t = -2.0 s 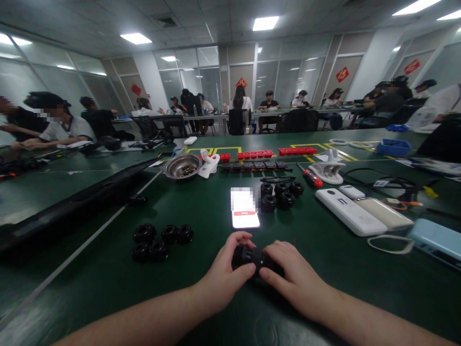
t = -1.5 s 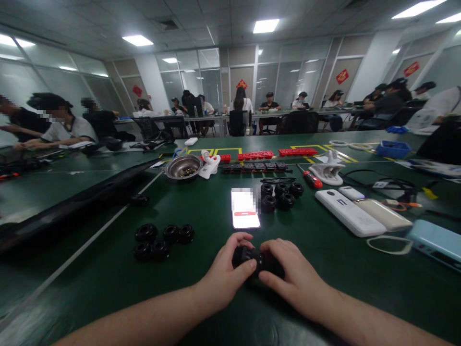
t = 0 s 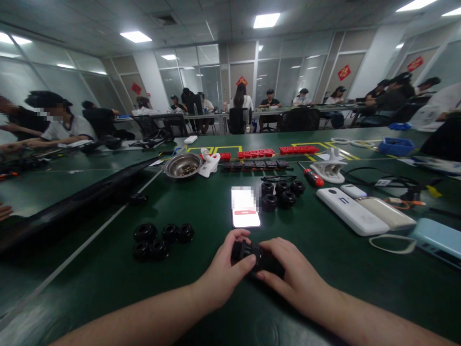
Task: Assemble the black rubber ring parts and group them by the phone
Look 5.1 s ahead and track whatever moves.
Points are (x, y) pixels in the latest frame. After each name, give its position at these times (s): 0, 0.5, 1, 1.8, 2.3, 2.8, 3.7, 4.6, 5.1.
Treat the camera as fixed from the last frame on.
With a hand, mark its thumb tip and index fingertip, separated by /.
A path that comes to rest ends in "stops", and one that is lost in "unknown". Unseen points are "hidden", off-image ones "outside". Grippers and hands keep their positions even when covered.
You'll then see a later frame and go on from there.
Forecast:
left hand: (252, 257)/(249, 237) (253, 255)/(250, 246) (252, 265)/(251, 246) (255, 258)/(251, 245) (252, 253)/(249, 243) (252, 257)/(248, 238) (253, 261)/(251, 241) (255, 261)/(251, 242) (250, 251)/(250, 238)
right hand: (259, 274)/(259, 258) (259, 271)/(263, 263) (257, 268)/(264, 269) (260, 276)/(260, 253) (260, 277)/(257, 257) (258, 275)/(259, 257) (260, 272)/(264, 264) (255, 266)/(259, 254) (261, 262)/(263, 264)

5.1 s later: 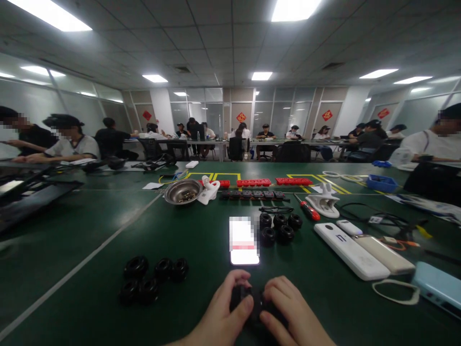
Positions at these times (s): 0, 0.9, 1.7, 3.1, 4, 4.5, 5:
left hand: (249, 298)/(249, 280) (257, 313)/(254, 289) (256, 315)/(251, 288) (254, 318)/(250, 280) (254, 320)/(251, 283) (256, 313)/(252, 290) (255, 308)/(253, 290)
right hand: (261, 312)/(263, 315) (261, 340)/(257, 300) (261, 338)/(263, 313) (255, 327)/(261, 314) (260, 314)/(266, 320) (259, 321)/(260, 303) (256, 330)/(260, 306)

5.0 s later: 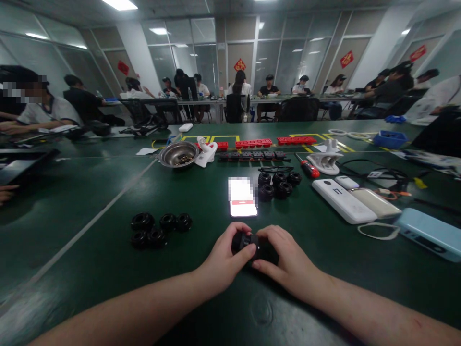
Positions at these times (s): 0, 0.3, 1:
black plastic ring assembly: (251, 246) (253, 246) (259, 253)
left hand: (252, 247)/(251, 234) (252, 250)/(250, 233) (256, 267)/(261, 238)
right hand: (253, 261)/(256, 245) (254, 257)/(260, 249) (259, 262)/(248, 238)

